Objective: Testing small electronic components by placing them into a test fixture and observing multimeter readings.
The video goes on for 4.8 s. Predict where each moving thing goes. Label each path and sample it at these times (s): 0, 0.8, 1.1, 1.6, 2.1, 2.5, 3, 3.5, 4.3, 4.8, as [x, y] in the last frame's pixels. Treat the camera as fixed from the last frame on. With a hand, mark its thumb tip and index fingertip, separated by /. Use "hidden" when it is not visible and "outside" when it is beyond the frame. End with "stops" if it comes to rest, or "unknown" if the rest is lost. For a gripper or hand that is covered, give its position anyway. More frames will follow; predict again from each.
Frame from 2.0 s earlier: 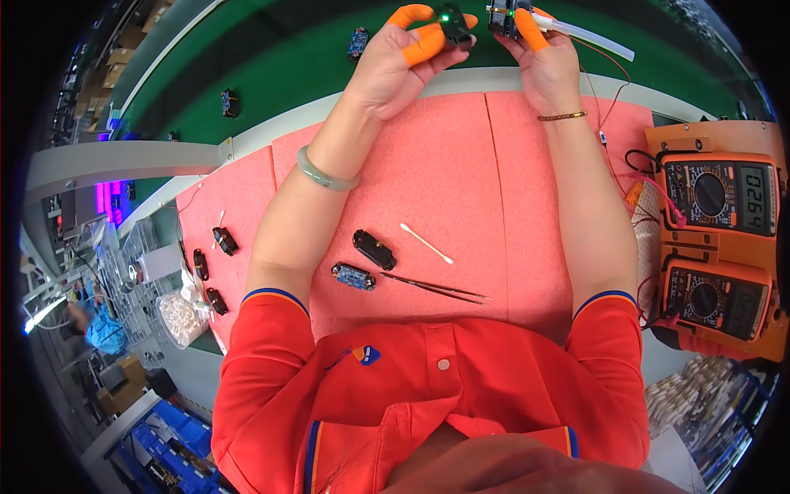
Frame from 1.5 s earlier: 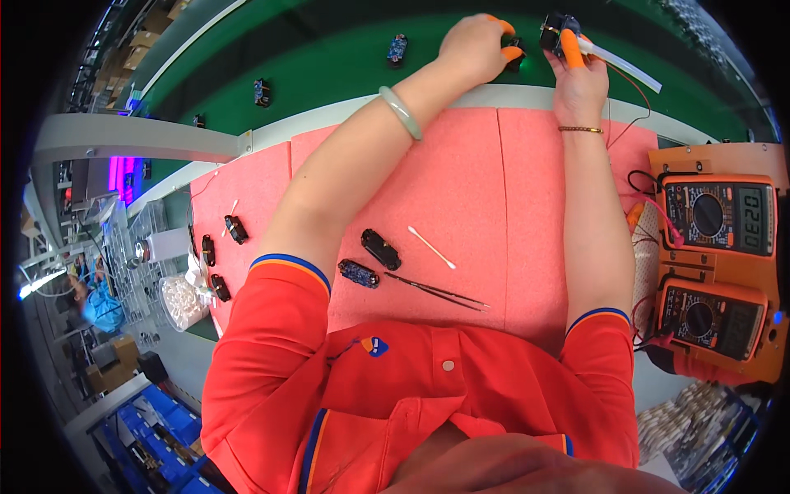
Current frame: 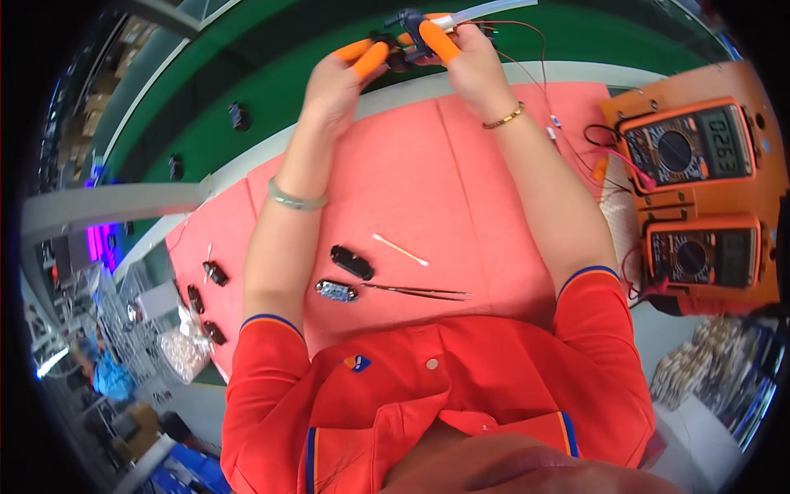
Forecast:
handheld test fixture with white tube: [416, 35] [455, 24] [465, 17] [471, 14] [434, 24] [430, 22] [442, 25] [459, 13] [484, 15] [448, 21]
small black electronic module: [391, 52] [371, 44] [384, 33] [571, 35] stops
small black electronic module: [237, 116] [237, 116] [237, 116] [237, 116] [315, 50] [434, 28] [387, 42] [383, 37] [565, 38] [565, 38]
small black electronic module: [174, 165] [174, 165] [174, 165] [174, 165] [174, 165] [174, 165] [174, 165] [174, 165] [174, 165] [309, 53]
left hand: [378, 50]/[381, 45] [371, 49]/[366, 21] [369, 37]/[369, 16] [358, 29]/[368, 12] [295, 72]/[290, 56] [370, 45]/[375, 33] [385, 47]/[390, 33] [381, 46]/[384, 27] [361, 29]/[361, 6] [298, 72]/[299, 56]
right hand: [427, 31]/[419, 23] [469, 10]/[466, 1] [477, 10]/[473, 1] [479, 16]/[478, 4] [435, 25]/[442, 10] [430, 26]/[437, 13] [439, 24]/[435, 14] [468, 11]/outside [490, 13]/[488, 5] [456, 20]/[459, 9]

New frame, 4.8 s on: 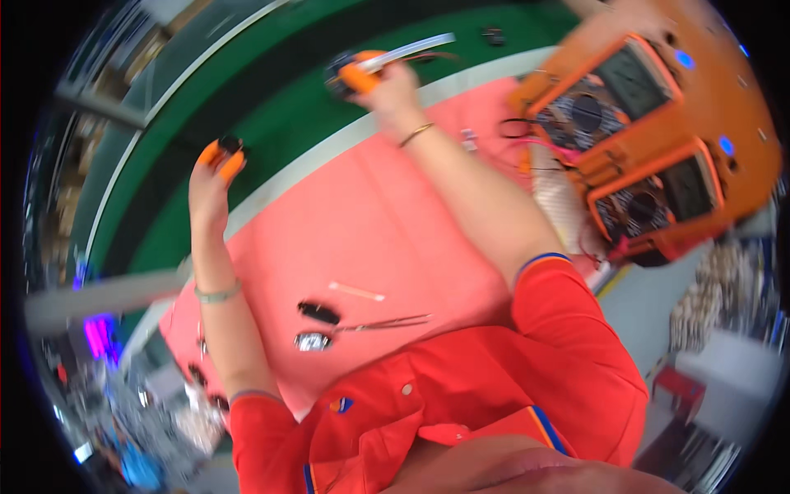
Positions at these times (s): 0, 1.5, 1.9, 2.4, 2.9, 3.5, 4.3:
handheld test fixture with white tube: [346, 74] [353, 72] [358, 72] [358, 77] [359, 83] [347, 83] [332, 89]
small black electronic module: [230, 148] [291, 104] [289, 101] [408, 45] [497, 25] stops
small black electronic module: [318, 312] [318, 312] [318, 312] [318, 312] [272, 208] [316, 214] [312, 104]
left hand: [234, 156]/[232, 142] [281, 122]/[267, 102] [269, 123]/[266, 97] [288, 210]/[296, 180] [263, 218]/[265, 199] [294, 202]/[293, 195] [312, 114]/[313, 101]
right hand: [351, 71]/[353, 58] [360, 65]/[358, 55] [365, 64]/[363, 55] [350, 56]/[346, 51] [377, 60]/[362, 58] [343, 78]/[347, 67] [338, 80]/[338, 73]

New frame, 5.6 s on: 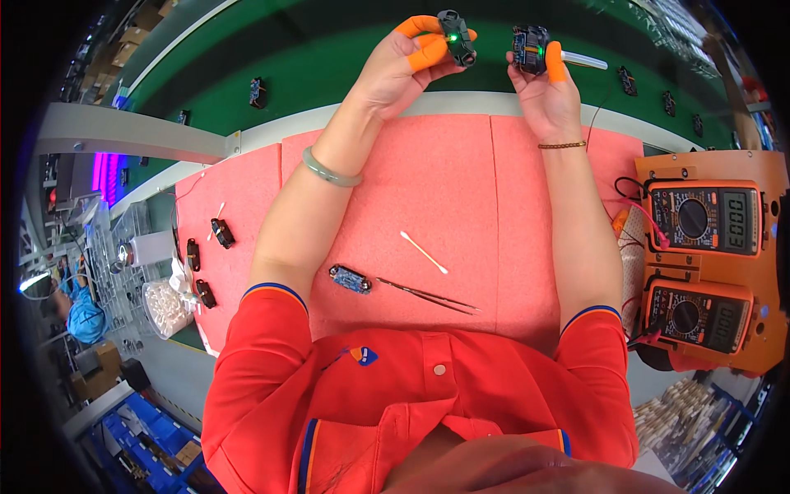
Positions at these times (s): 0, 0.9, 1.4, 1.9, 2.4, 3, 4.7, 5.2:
handheld test fixture with white tube: [531, 49] [542, 46] [527, 50] [497, 50] [486, 60] [486, 52] [507, 59] [514, 51]
small black electronic module: [457, 38] [670, 109] stops
small black electronic module: [257, 91] [257, 91] [361, 52] [536, 69] [504, 68] [457, 52] hidden [637, 91]
black module with blue circuit board: [351, 279] [351, 279] [351, 279] [351, 279] [351, 279] [351, 279] [342, 147] [466, 54]
left hand: [440, 38]/[445, 24] [451, 42]/[438, 34] [334, 68]/[329, 47] [445, 62]/[448, 47] [464, 75]/[466, 62] [457, 64]/[454, 47] [344, 176]/[347, 144] [463, 61]/[468, 54]
right hand: [550, 50]/[529, 41] [558, 49]/[547, 38] [541, 50]/[537, 41] [504, 48]/[505, 41] [488, 53]/[488, 50] [492, 56]/[496, 43] [513, 63]/[518, 53] [511, 50]/[516, 40]

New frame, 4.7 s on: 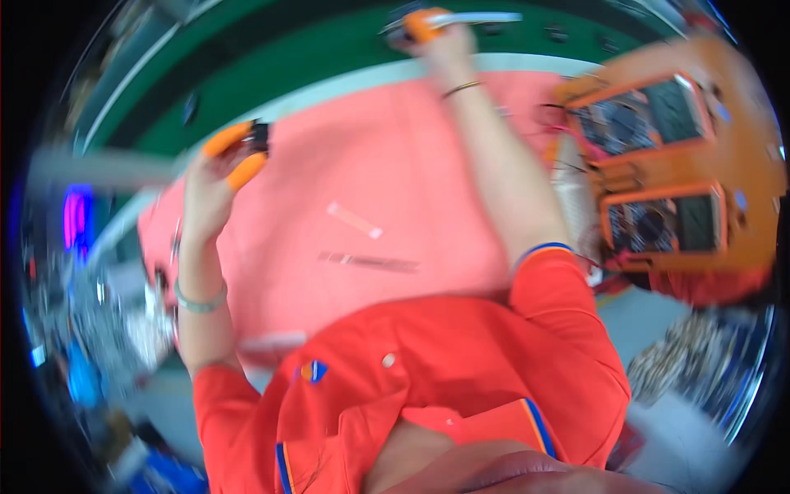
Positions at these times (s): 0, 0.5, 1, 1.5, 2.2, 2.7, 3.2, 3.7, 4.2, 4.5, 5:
handheld test fixture with white tube: [410, 27] [412, 17] [393, 28] [394, 24] [439, 14] [435, 13] [420, 14] [395, 18] [435, 5] [439, 4] outside
black module with blue circuit board: [257, 138] [364, 31] [368, 29] [370, 26] [391, 49] [404, 56] [384, 28] [381, 26] [381, 15] [383, 17] [428, 24]
left hand: [265, 165]/[263, 136] [363, 38]/[369, 31] [369, 45]/[374, 36] [372, 42]/[372, 35] [360, 39]/[359, 30] [392, 59]/[381, 57] [377, 37]/[374, 41] [376, 32]/[370, 26] [364, 22]/[362, 1] [360, 23]/outside [421, 25]/[408, 11]
right hand: [416, 28]/[421, 19] [407, 16]/[413, 7] [395, 22]/[394, 20] [396, 17]/[394, 11] [450, 9]/[439, 4] [447, 12]/[444, 10] [429, 15]/[429, 5] [393, 22]/[399, 9] [441, 4]/outside [447, 2]/outside outside

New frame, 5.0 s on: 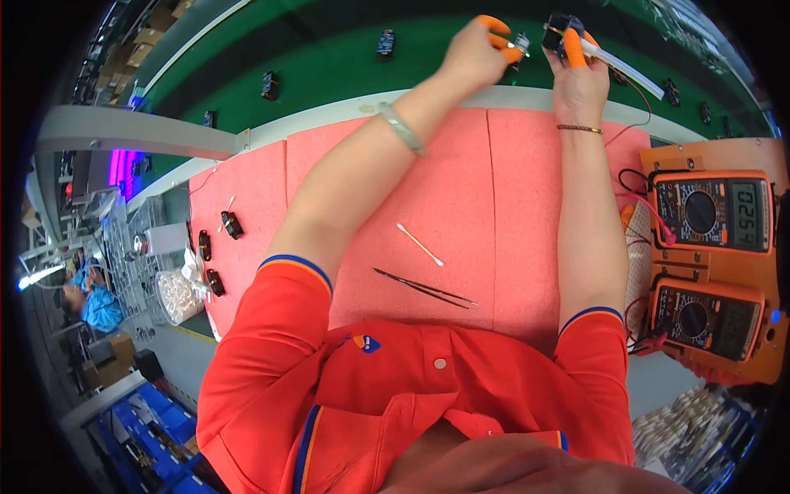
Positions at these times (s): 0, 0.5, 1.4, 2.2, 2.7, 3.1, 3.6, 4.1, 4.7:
handheld test fixture with white tube: [563, 36] [539, 37] [487, 54] [521, 40] [524, 36] [533, 42] [498, 42] [485, 43] [491, 44]
black module with blue circuit board: [518, 48] [579, 58] [678, 96] stops
small black electronic module: [385, 43] [405, 38] [474, 59] [453, 52] [464, 39] [634, 82] stops
small black electronic module: [269, 85] [269, 85] [269, 85] [269, 85] [269, 85] [330, 59] [432, 36] [464, 55] [447, 52]
left hand: [517, 53]/[505, 34] [382, 42]/[403, 30] [445, 58]/[452, 49] [444, 49]/[443, 33] [453, 31]/[456, 17] [401, 40]/[385, 17] [408, 46]/[410, 31] [434, 59]/[438, 45] [441, 59]/[446, 44]
right hand: [568, 37]/[571, 27] [541, 37]/[546, 27] [482, 48]/[480, 42] [532, 39]/[530, 28] [537, 38]/[537, 27] [536, 40]/[536, 28] [493, 43]/[501, 33] [479, 48]/[490, 38] [493, 39]/[488, 35]

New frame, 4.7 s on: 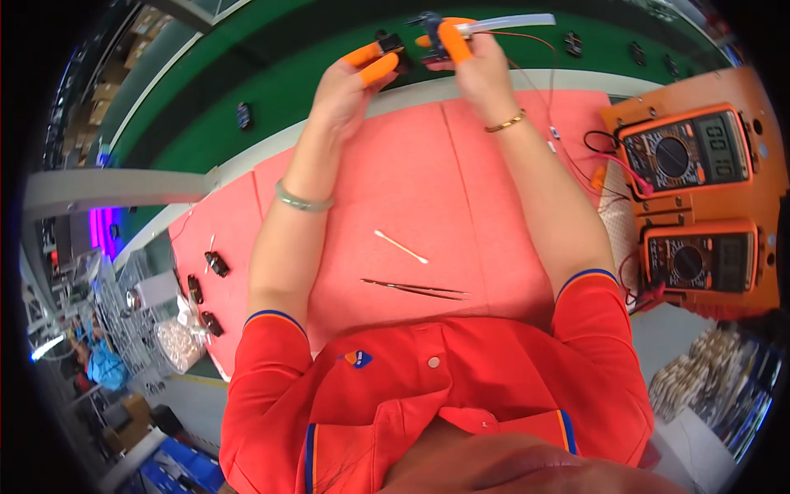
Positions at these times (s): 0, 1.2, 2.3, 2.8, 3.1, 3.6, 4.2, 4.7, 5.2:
handheld test fixture with white tube: [436, 37] [451, 32] [435, 42] [442, 41] [443, 40] [443, 40] [421, 52] stops
small black electronic module: [393, 53] [392, 35] [578, 43] stops
small black electronic module: [244, 116] [244, 116] [279, 69] [351, 60] [368, 48] [369, 48] [433, 56] [392, 50] [382, 49]
left hand: [389, 61]/[392, 46] [386, 39]/[383, 27] [282, 75]/[283, 57] [341, 67]/[343, 49] [361, 57]/[354, 37] [376, 48]/[373, 36] [409, 65]/[413, 52] [403, 53]/[392, 45] [402, 43]/[401, 36]
right hand: [437, 32]/[432, 30] [464, 28]/[460, 17] [436, 37]/[438, 27] [439, 37]/[441, 29] [434, 37]/[435, 28] [454, 36]/[450, 25] [429, 39]/[430, 31] [423, 48]/[419, 41] [422, 51]/[423, 40]

